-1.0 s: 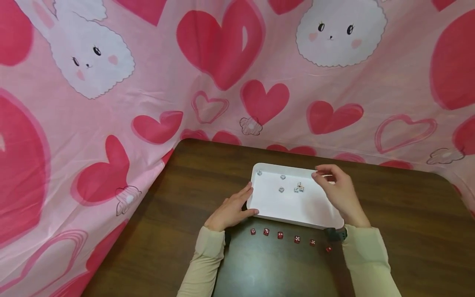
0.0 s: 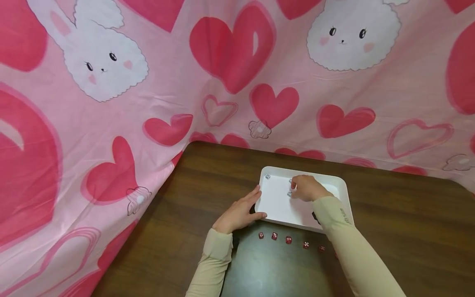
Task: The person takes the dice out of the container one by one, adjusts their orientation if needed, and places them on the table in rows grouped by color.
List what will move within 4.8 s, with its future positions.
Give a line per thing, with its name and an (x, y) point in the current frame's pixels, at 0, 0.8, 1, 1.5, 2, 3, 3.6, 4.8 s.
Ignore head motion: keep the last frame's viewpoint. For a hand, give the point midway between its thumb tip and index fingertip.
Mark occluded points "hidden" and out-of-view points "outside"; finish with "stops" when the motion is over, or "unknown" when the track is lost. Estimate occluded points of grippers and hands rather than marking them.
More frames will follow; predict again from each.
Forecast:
white die: (289, 194) (289, 193) (289, 193) (290, 188) (290, 182) (293, 191) (290, 202) (270, 231)
right hand: (294, 194) (292, 197) (292, 196) (291, 191) (289, 185) (292, 192) (289, 204) (270, 237)

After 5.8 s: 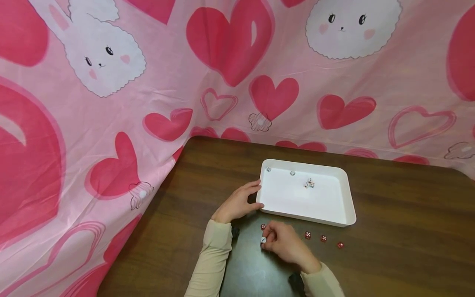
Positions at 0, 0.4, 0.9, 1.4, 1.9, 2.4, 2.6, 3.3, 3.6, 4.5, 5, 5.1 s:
right hand: (263, 246) (264, 248) (265, 250) (265, 249) (263, 250) (268, 230) (274, 215) (286, 168) (284, 158) (273, 170) (270, 173) (269, 173)

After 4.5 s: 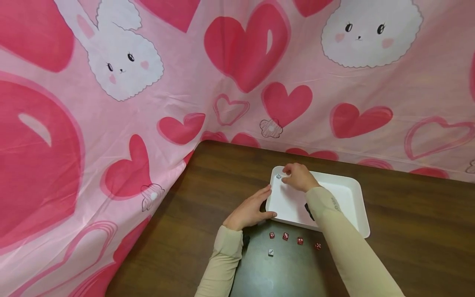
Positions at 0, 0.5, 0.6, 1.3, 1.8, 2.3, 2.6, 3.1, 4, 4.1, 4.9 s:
white die: (279, 176) (279, 176) (279, 176) (276, 180) (274, 183) (274, 186) (275, 186) (278, 184) (285, 174) (285, 173) (294, 173)
right hand: (283, 176) (281, 180) (280, 180) (279, 184) (277, 186) (276, 188) (276, 188) (279, 186) (284, 177) (285, 177) (293, 174)

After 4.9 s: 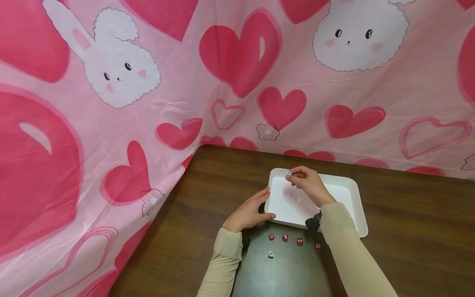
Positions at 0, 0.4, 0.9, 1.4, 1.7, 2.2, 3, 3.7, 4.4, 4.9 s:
white die: (289, 174) (292, 174) (295, 179) (297, 182) (299, 186) (300, 196) (297, 220) (295, 230) (289, 243) (287, 248)
right hand: (289, 176) (292, 175) (294, 180) (296, 184) (297, 188) (299, 200) (297, 223) (295, 235) (288, 248) (288, 254)

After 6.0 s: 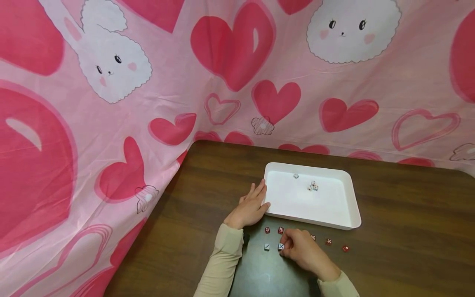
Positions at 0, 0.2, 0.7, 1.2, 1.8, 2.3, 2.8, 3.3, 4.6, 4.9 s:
right hand: (283, 253) (283, 254) (282, 254) (282, 255) (285, 246) (291, 229) (307, 206) (314, 189) (301, 183) (300, 182)

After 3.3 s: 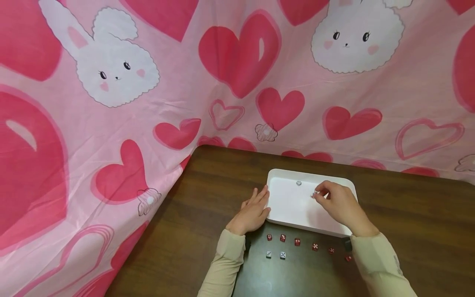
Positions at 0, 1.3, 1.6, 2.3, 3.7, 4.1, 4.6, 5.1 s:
right hand: (317, 196) (304, 190) (302, 189) (300, 190) (300, 194) (300, 192) (298, 189) (298, 184)

